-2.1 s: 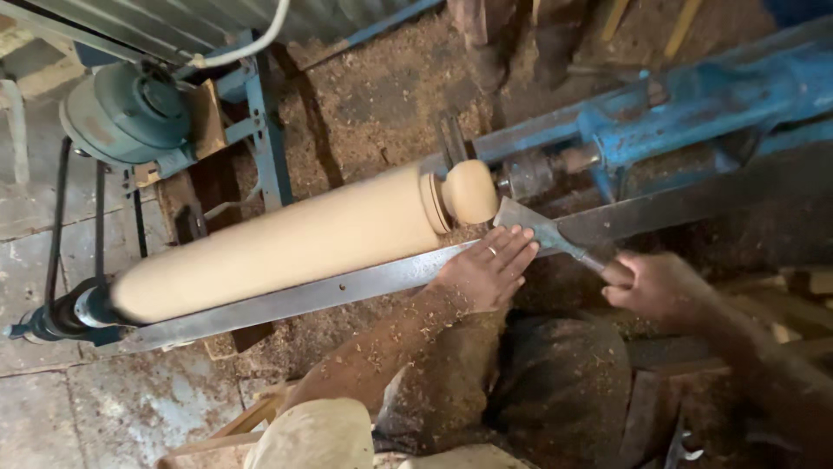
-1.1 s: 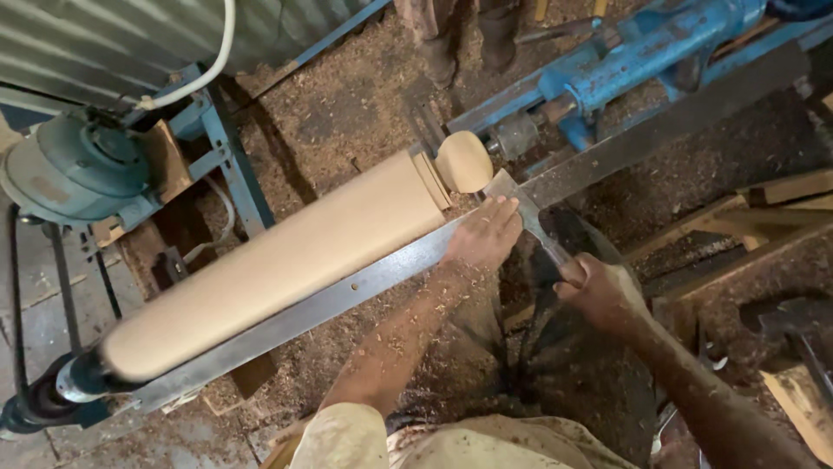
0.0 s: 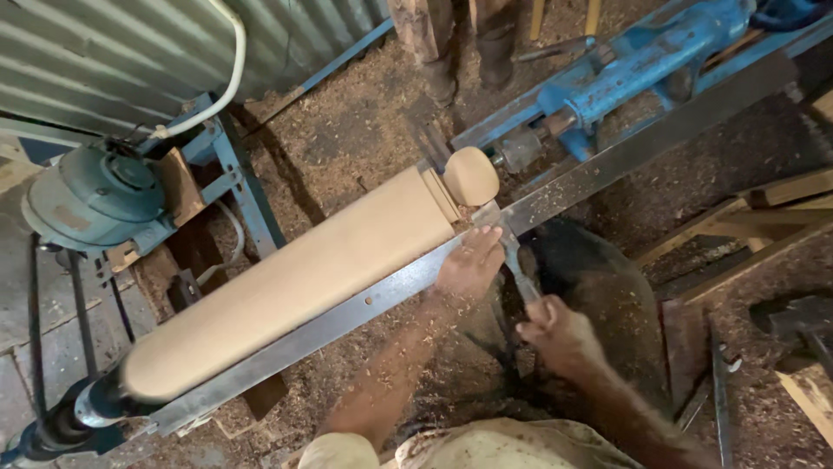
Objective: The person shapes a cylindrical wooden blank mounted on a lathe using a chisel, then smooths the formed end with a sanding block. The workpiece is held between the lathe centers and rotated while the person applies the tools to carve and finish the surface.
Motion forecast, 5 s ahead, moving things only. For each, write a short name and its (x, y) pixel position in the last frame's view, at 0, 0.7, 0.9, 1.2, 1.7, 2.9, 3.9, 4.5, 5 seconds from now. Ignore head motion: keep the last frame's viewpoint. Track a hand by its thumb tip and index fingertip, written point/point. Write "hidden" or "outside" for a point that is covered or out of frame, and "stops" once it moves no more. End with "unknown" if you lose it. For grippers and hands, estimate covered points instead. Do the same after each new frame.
wide flat chisel with wooden handle: (523, 283) (564, 223) (557, 245) (545, 262) (513, 287) (490, 297) stops
left hand: (494, 264)/(500, 250) (516, 246)/(525, 223) (516, 243)/(523, 224) (507, 248)/(512, 233) (493, 262)/(496, 249) (484, 275)/(491, 248) stops
right hand: (526, 326)/(545, 314) (594, 252)/(602, 246) (574, 282)/(590, 269) (559, 300)/(575, 282) (511, 325)/(531, 314) (480, 314)/(481, 302) (473, 308)/(473, 307) stops

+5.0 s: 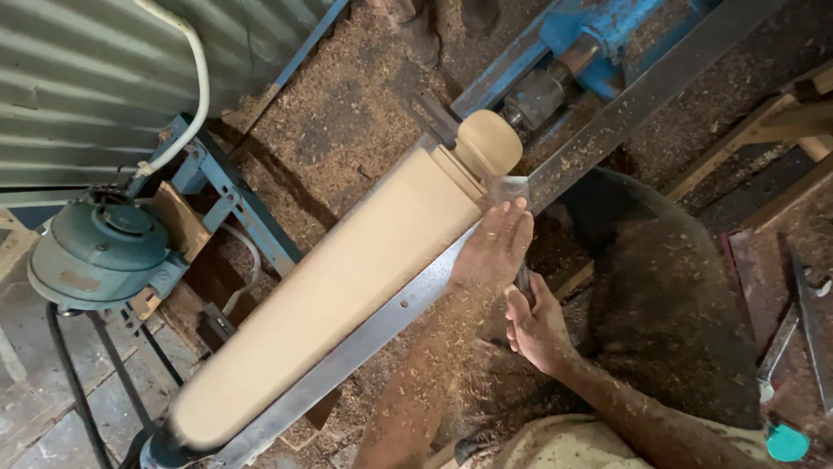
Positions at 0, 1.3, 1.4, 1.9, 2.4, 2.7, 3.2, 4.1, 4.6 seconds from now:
wide flat chisel with wooden handle: (523, 272) (523, 274) (524, 274) (534, 268) (544, 269) (549, 265) (557, 262) (568, 253) (577, 242)
left hand: (514, 250)/(523, 215) (521, 246)/(526, 214) (523, 244)/(526, 213) (530, 237)/(534, 208) (536, 238)/(542, 207) (534, 238)/(541, 207) (533, 236)/(541, 205) (522, 239)/(542, 205) (521, 237)/(545, 204)
right hand: (507, 292)/(507, 287) (510, 288)/(513, 296) (512, 288)/(516, 296) (527, 285)/(530, 291) (538, 288)/(537, 287) (545, 287)/(543, 282) (555, 284)/(551, 278) (571, 276)/(567, 273) (583, 266)/(583, 266)

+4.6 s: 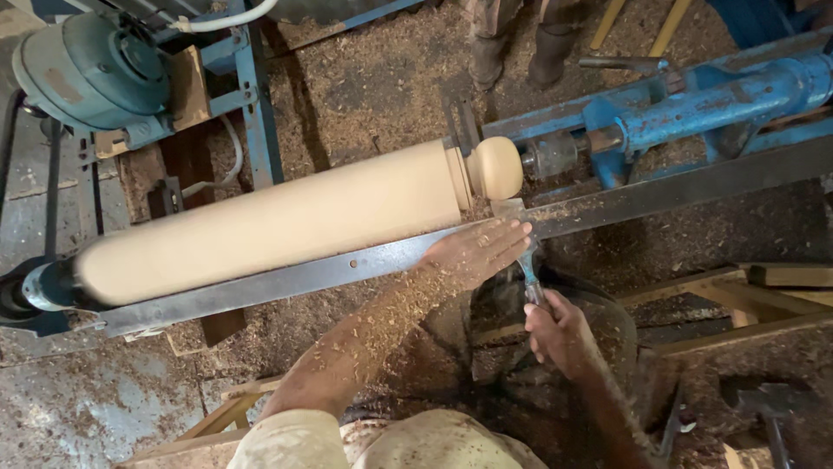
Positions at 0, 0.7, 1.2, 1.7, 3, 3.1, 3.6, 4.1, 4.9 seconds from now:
wide flat chisel with wooden handle: (532, 287) (546, 280) (521, 293) (503, 294) (493, 295) (491, 293) (507, 290) (522, 287) (596, 308)
narrow long steel chisel: (670, 430) (670, 430) (670, 430) (670, 430) (670, 430) (670, 430) (670, 430) (670, 430) (679, 465)
left hand: (490, 261)/(524, 242) (495, 261)/(531, 241) (500, 263)/(519, 243) (498, 261)/(510, 238) (499, 256)/(509, 235) (497, 257)/(508, 236) (491, 259)/(511, 234) (488, 260)/(514, 237) (535, 361)/(548, 312)
right hand: (527, 309)/(527, 310) (545, 304)/(541, 292) (514, 316)/(514, 310) (491, 311)/(492, 305) (478, 307)/(480, 303) (477, 307)/(479, 302) (498, 308)/(496, 305) (516, 309)/(515, 301) (590, 343)/(615, 325)

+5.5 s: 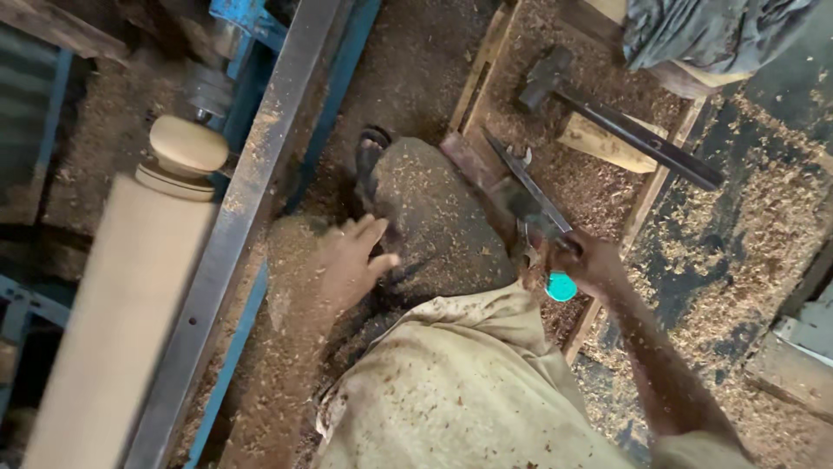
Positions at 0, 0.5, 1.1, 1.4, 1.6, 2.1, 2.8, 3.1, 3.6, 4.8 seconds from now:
narrow long steel chisel: (531, 189) (529, 189) (286, 193) (255, 253) (226, 264) (206, 243) (211, 242) (219, 243) (204, 247) (182, 258)
left hand: (393, 259)/(379, 217) (398, 253)/(390, 223) (368, 205)/(386, 197) (273, 255)/(260, 228) (265, 241)/(256, 206) (261, 235)/(246, 200) (265, 236)/(247, 201) (284, 238)/(251, 195) (260, 233)/(242, 198) (258, 228)/(243, 199)
right hand: (559, 253)/(561, 242) (546, 203)/(547, 203) (409, 228)/(405, 215) (335, 260)/(340, 242) (332, 263)/(328, 260) (310, 263)/(309, 235) (306, 266)/(305, 236) (307, 266)/(305, 235) (307, 262)/(307, 231) (286, 271)/(282, 238)

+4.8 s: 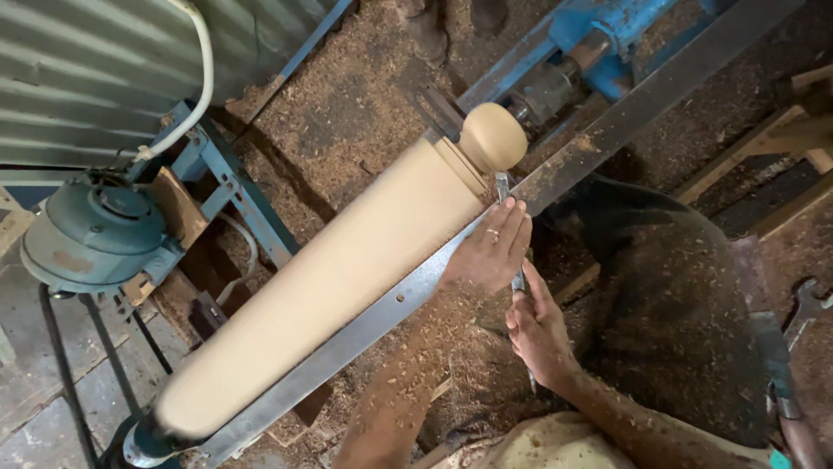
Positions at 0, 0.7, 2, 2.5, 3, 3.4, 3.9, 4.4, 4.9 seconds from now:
narrow long steel chisel: (518, 280) (514, 277) (535, 274) (553, 264) (567, 257) (573, 253) (581, 248) stops
left hand: (518, 249)/(523, 215) (515, 248)/(521, 212) (525, 242)/(530, 215) (530, 241)/(539, 210) (531, 240)/(549, 205) stops
right hand: (515, 300)/(518, 262) (508, 299)/(516, 259) (536, 290)/(537, 258) (555, 281)/(552, 249) (574, 275)/(565, 244) (582, 269)/(570, 240) (593, 264)/(575, 237) (600, 261)/(583, 233) (594, 268)/(578, 238)

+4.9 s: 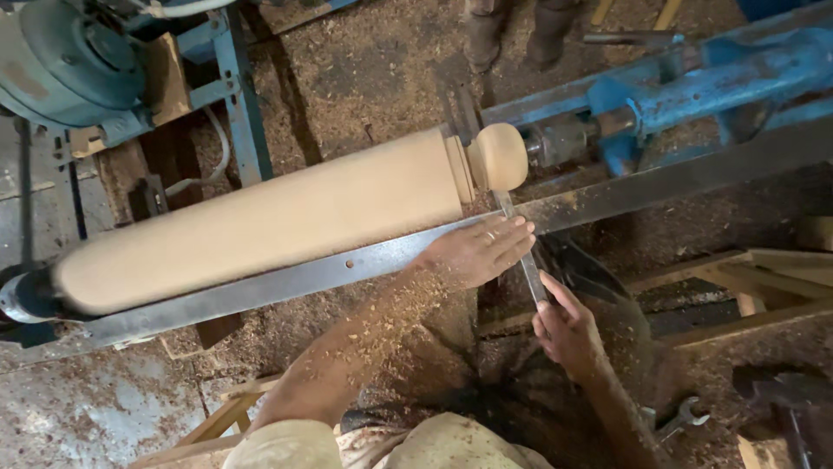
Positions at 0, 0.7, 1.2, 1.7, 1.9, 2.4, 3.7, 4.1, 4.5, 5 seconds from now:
narrow long steel chisel: (538, 287) (517, 286) (503, 289) (486, 290) (485, 288) (490, 291) (548, 278) (499, 291) (483, 288) (474, 291)
left hand: (500, 263)/(530, 238) (501, 259)/(517, 234) (498, 256)/(513, 230) (496, 253)/(510, 227) (492, 256)/(510, 228) (491, 255)/(507, 228) (499, 260)/(534, 237) (467, 314)/(501, 243) (397, 283)/(473, 219) (466, 267)/(489, 238)
right hand: (541, 307)/(537, 276) (518, 306)/(520, 277) (503, 307)/(509, 277) (482, 307)/(493, 279) (478, 305)/(490, 276) (486, 301)/(494, 273) (548, 302)/(546, 268) (504, 303)/(488, 292) (476, 303)/(483, 270) (468, 303)/(477, 271)

